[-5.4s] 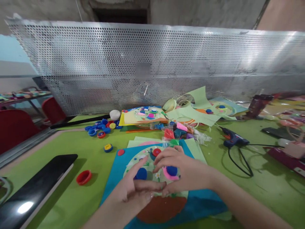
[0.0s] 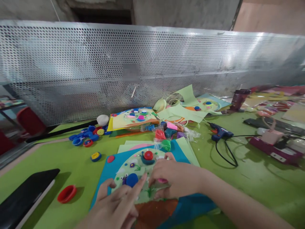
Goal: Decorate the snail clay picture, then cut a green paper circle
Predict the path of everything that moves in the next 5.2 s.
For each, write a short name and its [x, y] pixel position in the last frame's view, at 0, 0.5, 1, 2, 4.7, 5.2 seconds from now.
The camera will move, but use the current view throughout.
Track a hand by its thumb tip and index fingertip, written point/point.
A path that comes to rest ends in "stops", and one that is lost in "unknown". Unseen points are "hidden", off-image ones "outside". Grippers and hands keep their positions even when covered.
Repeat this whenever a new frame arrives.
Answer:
right hand: [156, 200]/[153, 192] [157, 201]/[157, 191] [157, 201]/[152, 191] [156, 199]/[151, 191] [175, 131]/[175, 127] [175, 129]/[175, 124]

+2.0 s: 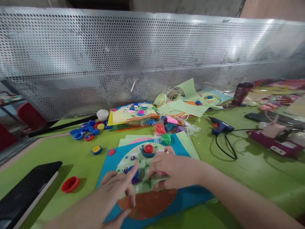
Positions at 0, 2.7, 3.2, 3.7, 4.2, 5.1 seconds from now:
orange-brown clay in clear plastic bag: [180, 122] [180, 122] [176, 123] [176, 124] [127, 159] [130, 164]
left hand: [117, 206]/[138, 175] [146, 188]/[158, 171] [151, 186]/[153, 158] [147, 177]/[152, 162] [140, 169]/[144, 172] [143, 173]/[153, 169]
right hand: [156, 189]/[151, 182] [175, 125]/[175, 121] [175, 124]/[175, 118] [172, 120]/[172, 120] [144, 169]/[136, 170] [148, 176]/[150, 185]

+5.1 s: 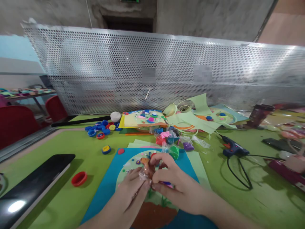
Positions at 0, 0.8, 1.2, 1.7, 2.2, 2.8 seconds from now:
orange-brown clay in clear plastic bag: [147, 169] [154, 186] [157, 168] [162, 172] [167, 153] [161, 161]
left hand: [150, 181]/[160, 180] [149, 197]/outside [138, 172]/[138, 169] [147, 176]/[127, 141] [138, 160]/[119, 138] outside/[129, 200]
right hand: [155, 186]/[157, 196] [155, 193]/[146, 161] [155, 176]/[157, 166] [157, 181]/[163, 169] [166, 156]/[173, 152] [157, 162]/[160, 162]

